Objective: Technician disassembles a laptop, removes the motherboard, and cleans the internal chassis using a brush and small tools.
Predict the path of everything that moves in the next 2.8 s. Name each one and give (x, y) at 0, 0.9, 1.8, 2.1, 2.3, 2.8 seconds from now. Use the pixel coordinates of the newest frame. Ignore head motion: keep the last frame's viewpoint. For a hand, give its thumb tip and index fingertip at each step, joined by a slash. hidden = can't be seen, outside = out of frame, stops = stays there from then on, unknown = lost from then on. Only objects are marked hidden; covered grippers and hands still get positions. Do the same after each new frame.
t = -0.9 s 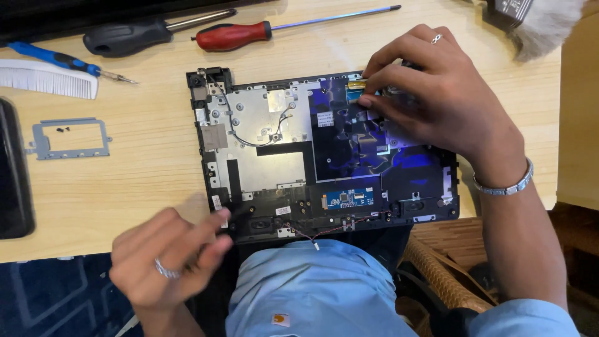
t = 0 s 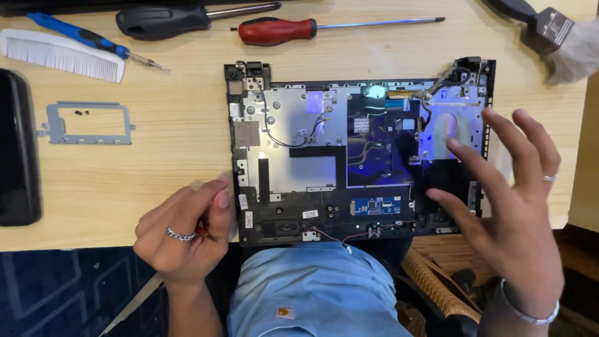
black-handled brush with pale bristles: (546, 28) (528, 16) (521, 129) (378, 232) (384, 248) (381, 246)
thin red double-ended pry tool: (201, 230) (196, 233) (190, 139) (171, 149) stops
left hand: (220, 191)/(220, 180) (218, 193)/(221, 183) (181, 162)/(190, 139) (229, 192)/(243, 177) (236, 182)/(245, 173) (251, 186)/(251, 174)
right hand: (431, 193)/(452, 142) (515, 36)/outside (531, 136)/(540, 137) (370, 251)/(363, 238) (385, 267)/(365, 251) (377, 250)/(361, 244)

